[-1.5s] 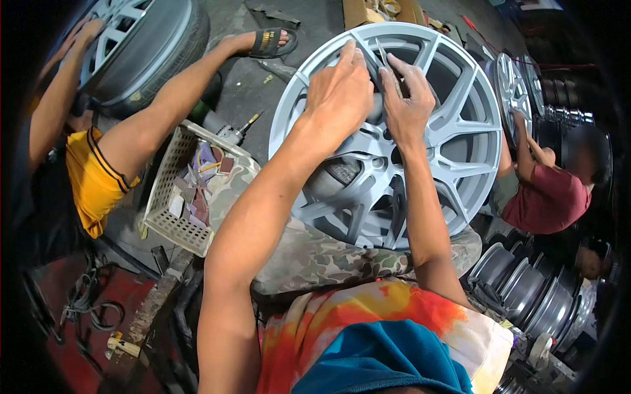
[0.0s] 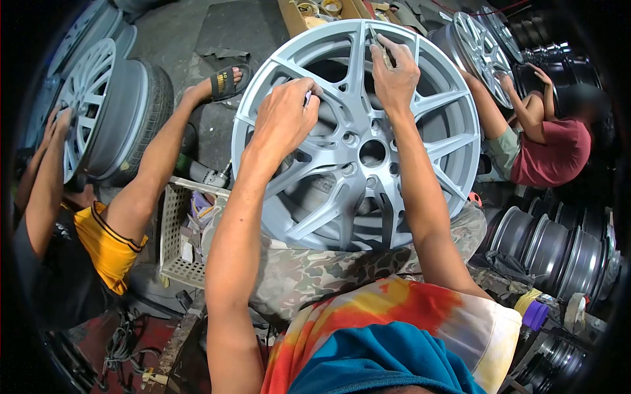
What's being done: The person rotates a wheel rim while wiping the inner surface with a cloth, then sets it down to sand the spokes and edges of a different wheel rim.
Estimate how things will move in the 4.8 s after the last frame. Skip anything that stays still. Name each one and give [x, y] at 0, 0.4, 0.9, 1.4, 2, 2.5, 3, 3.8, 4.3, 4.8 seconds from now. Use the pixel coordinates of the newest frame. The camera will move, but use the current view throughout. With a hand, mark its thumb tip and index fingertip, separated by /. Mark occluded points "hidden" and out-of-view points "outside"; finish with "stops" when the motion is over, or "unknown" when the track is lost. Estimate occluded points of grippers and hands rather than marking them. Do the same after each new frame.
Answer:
purple sanding disc: [308, 97] [308, 98] [309, 100] [310, 101] [315, 102] [315, 102] [315, 102] [306, 102] [260, 110] hidden
small folded gray sandpaper strip: [376, 37] [372, 39] [376, 36] [386, 34] [385, 27] [381, 25] [400, 26] [390, 133] [466, 182] [503, 202]
left hand: [313, 96]/[314, 92] [311, 97]/[314, 91] [313, 98]/[316, 93] [313, 99]/[314, 93] [318, 102]/[319, 98] [317, 102]/[318, 98] [318, 102]/[319, 98] [314, 101]/[319, 97] [272, 106]/[278, 102] [353, 223]/[350, 220]
right hand: [375, 46]/[380, 36] [370, 43]/[377, 32] [379, 47]/[383, 36] [391, 40]/[388, 28] [398, 39]/[386, 23] [397, 38]/[387, 21] [400, 31]/[401, 20] [370, 131]/[382, 142] [457, 172]/[457, 182] [498, 192]/[488, 192]

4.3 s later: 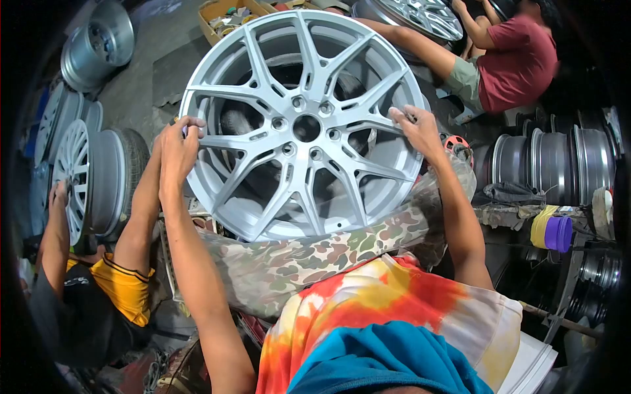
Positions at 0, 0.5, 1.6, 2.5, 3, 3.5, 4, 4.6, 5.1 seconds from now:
purple sanding disc: [186, 130] hidden hidden hidden hidden hidden [230, 175] [222, 166] [337, 162]
small folded gray sandpaper strip: [410, 116] [470, 124] [448, 133] [366, 132] [362, 132] [365, 131] [346, 145] [346, 149] hidden
left hand: [192, 123]/[199, 119] [299, 197]/[301, 196] [368, 283]/[364, 286] [296, 248]/[291, 240] [310, 251]/[308, 249] [197, 159]/[191, 153] [209, 158]/[205, 142] [200, 151]/[186, 137] [327, 139]/[335, 112]
right hand: [393, 110]/[402, 121] [458, 115]/[449, 121] [436, 124]/[434, 126] [348, 129]/[365, 133] [347, 131]/[363, 133] [349, 131]/[360, 132] [331, 148]/[338, 146] [330, 152]/[336, 148] [335, 155]/[333, 154]

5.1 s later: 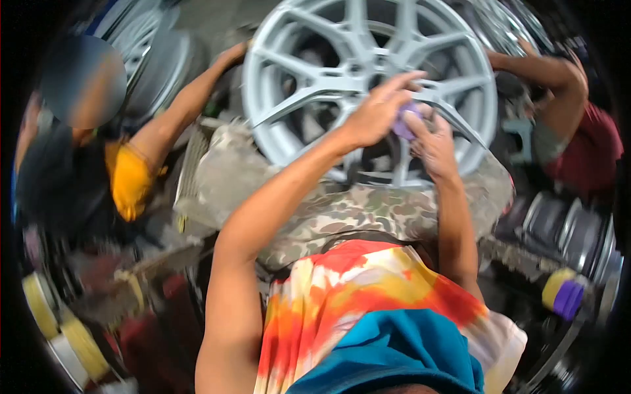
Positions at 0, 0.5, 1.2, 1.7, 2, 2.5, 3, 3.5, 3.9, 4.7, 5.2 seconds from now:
purple sanding disc: [406, 121] [531, 142] [496, 129] hidden hidden hidden hidden hidden hidden hidden hidden
black sandpaper with yellow backing: hidden hidden hidden hidden hidden hidden hidden hidden hidden [440, 63] [416, 104]
left hand: [408, 93]/[421, 76] [394, 93]/[388, 67] [381, 114]/[383, 104] [372, 118]/[377, 103] [373, 119]/[379, 104] [376, 131]/[372, 103] [358, 154]/[335, 140] [379, 142]/[341, 135] [380, 148]/[347, 141] [422, 74]/[422, 71] [406, 105]/[402, 98]
right hand: [407, 114]/[403, 114] [536, 146]/[534, 142] [501, 132]/[501, 133] [505, 103]/[509, 103] [498, 155]/[493, 154] [445, 202]/[444, 198] [435, 220]/[441, 216] [433, 218]/[436, 210] [451, 208]/[455, 198] [457, 87]/[456, 75] [405, 126]/[424, 91]

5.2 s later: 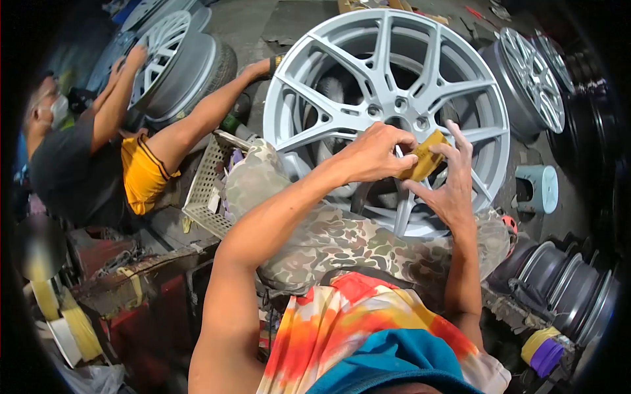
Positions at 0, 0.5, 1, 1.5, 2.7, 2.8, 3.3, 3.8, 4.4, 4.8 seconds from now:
black sandpaper with yellow backing: [425, 157] [426, 163] [439, 159] [435, 160] [444, 171] [441, 176] [435, 160] [365, 79] [317, 39] [312, 39]
left hand: [415, 158]/[413, 149] [421, 159]/[408, 158] [429, 146]/[426, 143] [426, 137]/[419, 149] [436, 156]/[431, 159] [434, 155]/[430, 161] [417, 153]/[421, 142] [343, 76]/[344, 65] [351, 105]/[339, 100] [349, 106]/[338, 103]
right hand: [412, 176]/[435, 145] [412, 184]/[438, 159] [447, 158]/[455, 149] [447, 172]/[458, 149] [427, 178]/[426, 159] [443, 174]/[432, 156] [424, 161]/[428, 156] [360, 83]/[362, 80] [311, 41]/[318, 33] [309, 41]/[314, 33]

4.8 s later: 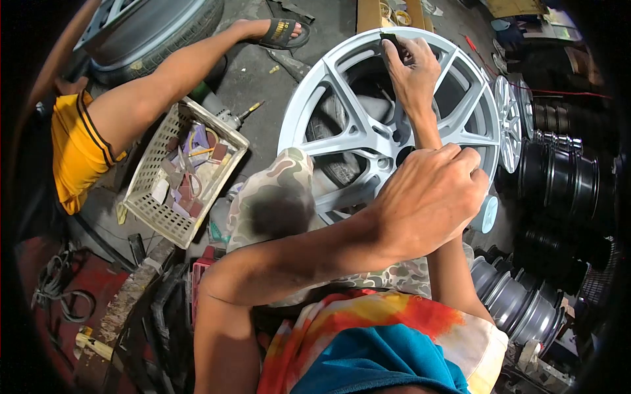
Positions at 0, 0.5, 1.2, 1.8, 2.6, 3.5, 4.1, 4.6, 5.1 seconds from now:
black sandpaper with yellow backing: [390, 41] [389, 40] [389, 40] [389, 39] [388, 40] [386, 40] [391, 39] [402, 53] [398, 44]
left hand: [475, 194]/[464, 183] [469, 190]/[460, 181] [463, 186]/[456, 176] [463, 184]/[453, 175] unknown

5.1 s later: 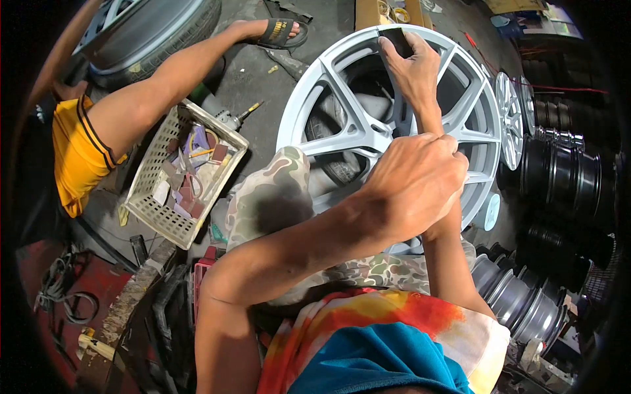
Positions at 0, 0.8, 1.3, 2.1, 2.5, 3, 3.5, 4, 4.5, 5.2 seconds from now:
black sandpaper with yellow backing: [395, 41] [393, 39] [392, 39] [392, 38] [389, 37] [389, 37] [381, 47] stops
right hand: [383, 38]/[393, 33] [383, 37]/[393, 31] [381, 36]/[393, 30] [378, 34]/[393, 26] [375, 34]/[392, 25] [378, 33]/[394, 25] [383, 57]/[378, 33] [376, 50]/[377, 29] [371, 51]/[379, 31] [370, 50]/[381, 32]

